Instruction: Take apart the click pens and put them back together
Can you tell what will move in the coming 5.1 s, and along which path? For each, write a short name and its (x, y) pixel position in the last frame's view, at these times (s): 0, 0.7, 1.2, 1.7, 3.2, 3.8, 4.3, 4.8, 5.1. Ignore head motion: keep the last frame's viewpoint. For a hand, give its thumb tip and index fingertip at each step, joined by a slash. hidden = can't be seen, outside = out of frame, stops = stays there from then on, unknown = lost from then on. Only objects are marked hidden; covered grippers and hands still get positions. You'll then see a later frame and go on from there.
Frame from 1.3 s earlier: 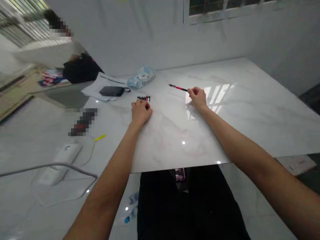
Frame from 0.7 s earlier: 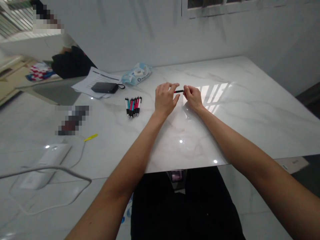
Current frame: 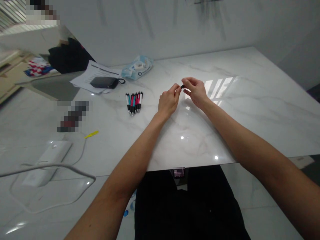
red click pen: (179, 89) (178, 93) (174, 94) hidden (183, 95) stops
left hand: (181, 88)/(181, 92) (182, 80)/(180, 95) (175, 79)/(178, 92) unknown
right hand: (181, 77)/(182, 82) (183, 77)/(184, 74) (198, 84)/(199, 84) (180, 86)/(195, 91) (178, 93)/(181, 88) (181, 92)/(182, 83) stops

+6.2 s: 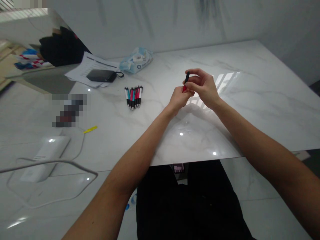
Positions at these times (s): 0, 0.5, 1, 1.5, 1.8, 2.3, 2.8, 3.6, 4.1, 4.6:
red click pen: (185, 87) (187, 91) (183, 89) (177, 88) (178, 89) (184, 88) (176, 84) (168, 82) (170, 84) (176, 86)
black pen grip: hidden (198, 65) (208, 74) (202, 84) stops
thin ink refill: hidden (190, 81) (186, 79) (177, 76) (178, 77) (186, 77) (202, 68) (203, 75) (215, 89) (209, 90)
left hand: (196, 91)/(186, 94) (197, 96)/(186, 96) (194, 93)/(182, 94) (188, 90)/(177, 93) (188, 91)/(178, 93) (189, 95)/(183, 94) (189, 83)/(186, 85) (180, 74)/(180, 80) (179, 77)/(181, 84) (184, 81)/(187, 87)
right hand: (183, 84)/(185, 73) (196, 70)/(196, 63) (206, 78)/(207, 72) (204, 89)/(202, 77) (203, 87)/(200, 75) (183, 84)/(184, 87) (195, 67)/(195, 70) (199, 77)/(200, 76) (216, 91)/(216, 89) (211, 90)/(208, 88)

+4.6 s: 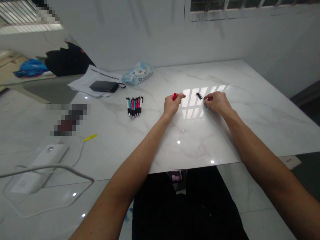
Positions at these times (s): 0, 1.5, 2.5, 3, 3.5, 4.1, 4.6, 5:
red click pen: (174, 97) hidden (178, 97) (180, 102) (188, 94) (194, 91) (204, 93) (210, 93)
left hand: (182, 93)/(185, 98) (184, 90)/(185, 97) (179, 95)/(179, 93) (182, 93)/(180, 93) (184, 92)/(182, 95) (189, 98)/(188, 96) (189, 99)/(187, 99) (189, 104)/(190, 102)
right hand: (206, 101)/(203, 99) (196, 94)/(193, 86) (198, 99)/(193, 95) (192, 95)/(191, 97) (189, 93)/(190, 91) (195, 86)/(198, 88) unknown

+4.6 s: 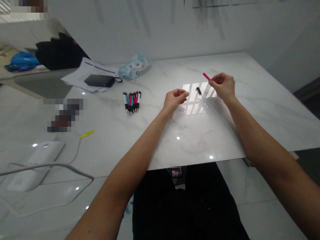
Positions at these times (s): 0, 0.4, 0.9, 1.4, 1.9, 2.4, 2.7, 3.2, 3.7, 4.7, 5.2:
red click pen: (130, 101) (130, 101) (130, 101) (130, 101) (130, 99) (129, 96) (128, 94) (140, 96) (146, 89) stops
left hand: (188, 94)/(186, 94) (189, 100)/(189, 97) (198, 97)/(200, 96) (190, 96)/(189, 94) (135, 98)/(132, 95) (131, 99)/(131, 95) (130, 97)/(128, 89) (136, 88)/(134, 86) (149, 101)/(151, 98) (145, 98)/(148, 96) (138, 100)/(138, 95)

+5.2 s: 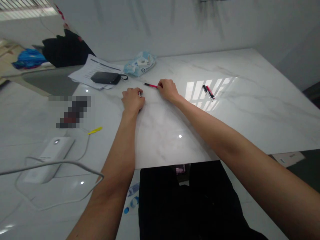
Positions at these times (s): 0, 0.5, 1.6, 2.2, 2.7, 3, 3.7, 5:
red click pen: (154, 86) (172, 89) (166, 85) (175, 94) (175, 95) (175, 95) (175, 96) (170, 92)
left hand: (143, 97)/(143, 92) (145, 97)/(146, 90) (164, 78)/(167, 81) (181, 93)/(179, 97) (178, 93)/(175, 103) (176, 92)/(174, 102) (178, 90)/(174, 102) (173, 92)/(177, 93)
right hand: (159, 85)/(157, 87) (178, 89)/(179, 90) (170, 92)/(173, 94) (180, 82)/(186, 95) (184, 80)/(188, 93) (181, 83)/(186, 92) (179, 84)/(180, 84) (195, 90)/(191, 90)

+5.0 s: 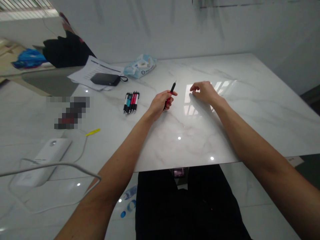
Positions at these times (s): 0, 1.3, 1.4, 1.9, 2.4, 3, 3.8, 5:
red click pen: (170, 95) (180, 100) (180, 100) (179, 99) (180, 99) (180, 99) (180, 99) (180, 104)
left hand: (173, 95)/(176, 96) (185, 101)/(183, 100) (185, 101)/(183, 99) (184, 99)/(182, 98) (184, 101)/(182, 99) (183, 100)/(181, 96) (184, 100)/(182, 96) (183, 101)/(184, 93)
right hand: (194, 93)/(191, 93) (176, 94)/(179, 95) (176, 95)/(178, 92) (179, 95)/(178, 85) (178, 93)/(178, 85) (179, 92)/(178, 83) (180, 89)/(179, 83) (195, 73)/(197, 63)

